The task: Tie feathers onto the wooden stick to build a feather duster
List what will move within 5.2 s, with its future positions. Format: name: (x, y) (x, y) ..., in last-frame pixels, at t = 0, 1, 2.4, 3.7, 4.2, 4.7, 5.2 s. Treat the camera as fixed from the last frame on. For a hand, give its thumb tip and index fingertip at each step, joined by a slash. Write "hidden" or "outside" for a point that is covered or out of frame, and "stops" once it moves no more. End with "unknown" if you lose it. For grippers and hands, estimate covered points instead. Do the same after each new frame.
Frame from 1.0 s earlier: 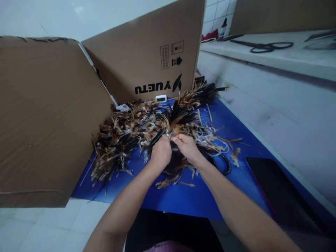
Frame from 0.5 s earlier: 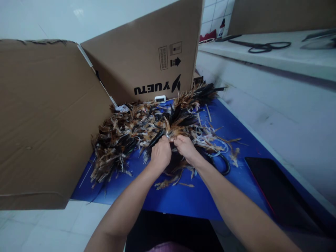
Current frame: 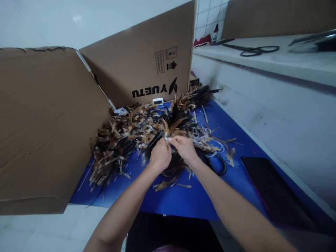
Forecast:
wooden stick with tied feathers: (167, 134) (169, 137) (167, 138) (168, 138) (164, 139) (129, 129) (74, 114)
white binding string: (209, 139) (209, 139) (209, 139) (209, 139) (207, 139) (158, 144) (146, 128)
right hand: (170, 138)/(170, 144) (170, 138)/(174, 147) (169, 139)/(169, 145) (170, 138)/(169, 144) (168, 143)/(168, 150) (166, 148)/(165, 153) (177, 139)/(179, 143)

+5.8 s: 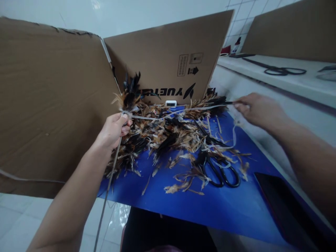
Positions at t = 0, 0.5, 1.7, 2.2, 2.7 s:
wooden stick with tied feathers: (126, 111) (143, 116) (168, 142) (169, 144) (169, 145)
white binding string: (194, 109) (191, 131) stops
small tuft of tan feathers: (178, 188) (175, 181) (182, 140) (178, 141) (177, 143)
left hand: (130, 116)/(129, 120) (148, 120)/(146, 125) (171, 145)/(169, 150) stops
right hand: (233, 104)/(235, 102) (186, 190)/(170, 186) (175, 144)/(177, 145) (170, 145)/(174, 148) (169, 146)/(172, 147)

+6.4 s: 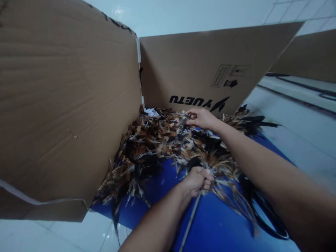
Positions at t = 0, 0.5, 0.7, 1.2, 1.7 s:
wooden stick with tied feathers: (210, 169) (212, 171) (214, 171) (213, 172) (208, 175)
left hand: (215, 169)/(207, 176) (219, 172)/(209, 176) (219, 173)/(209, 176) (219, 173)/(210, 176) (215, 170)/(215, 175)
right hand: (186, 123)/(184, 117) (195, 139)/(183, 126) (200, 139)/(192, 135) (183, 147)/(177, 148) (166, 141)/(165, 133)

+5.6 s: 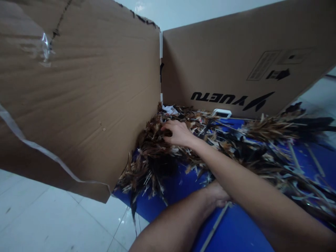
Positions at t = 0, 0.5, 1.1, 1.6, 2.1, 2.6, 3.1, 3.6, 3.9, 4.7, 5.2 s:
wooden stick with tied feathers: (235, 188) (236, 187) (237, 187) (245, 180) (250, 180) (250, 182) (248, 181) (249, 180) (251, 179) (253, 176) (257, 177)
tuft of brown and black feathers: (164, 131) (156, 135) (185, 128) (281, 153) (268, 172) (267, 174) (259, 175) (258, 174) (260, 172) hidden hidden
right hand: (165, 138)/(161, 132) (157, 141)/(159, 141) (179, 134)/(179, 133) (264, 159)/(255, 159) (262, 176)/(260, 172) (258, 176)/(258, 173) (252, 180)/(251, 176) (253, 180)/(255, 179) (270, 177)/(271, 168) (247, 171)/(243, 180) (251, 171)/(241, 181)

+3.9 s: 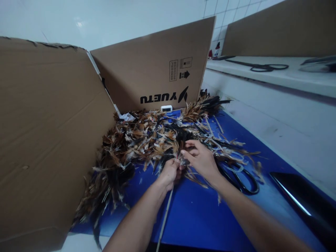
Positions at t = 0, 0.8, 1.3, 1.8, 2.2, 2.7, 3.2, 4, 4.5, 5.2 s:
wooden stick with tied feathers: (178, 157) (180, 153) (184, 153) (184, 154) (184, 156) (183, 155) (181, 157) (179, 162) (182, 162) (178, 161)
small tuft of brown feathers: hidden hidden hidden hidden hidden hidden hidden hidden (151, 119) (151, 102)
left hand: (183, 157)/(180, 164) (182, 162)/(184, 163) (184, 165)/(186, 164) (183, 159)/(186, 162) (185, 159)/(186, 165) (187, 161)/(184, 167) (188, 163)/(182, 169) (187, 164)/(183, 169) (189, 169)/(186, 173) (185, 162)/(183, 169)
right hand: (185, 150)/(186, 144) (174, 152)/(178, 159) (180, 151)/(180, 160) (182, 149)/(181, 161) (180, 150)/(180, 162) (179, 152)/(181, 164) (178, 154)/(177, 163) (167, 126)/(165, 124) (151, 122)/(152, 121) (150, 113)/(154, 112)

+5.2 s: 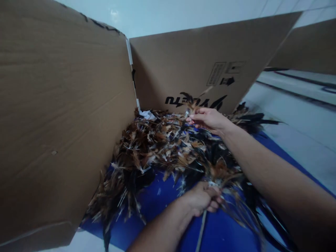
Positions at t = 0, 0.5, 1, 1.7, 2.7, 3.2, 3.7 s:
wooden stick with tied feathers: (213, 183) (214, 184) (216, 184) (221, 185) (213, 184) hidden hidden
small tuft of brown feathers: (192, 105) (225, 176) (225, 175) (225, 176) hidden hidden hidden
left hand: (227, 189)/(219, 195) (231, 188)/(226, 196) (231, 189)/(228, 199) (231, 188)/(236, 205) (228, 188)/(221, 196) unknown
right hand: (187, 117)/(191, 117) (227, 184)/(229, 190) (222, 185)/(228, 193) (222, 187)/(229, 194) (204, 152)/(200, 151) (139, 137)/(136, 135) (140, 133)/(138, 132)

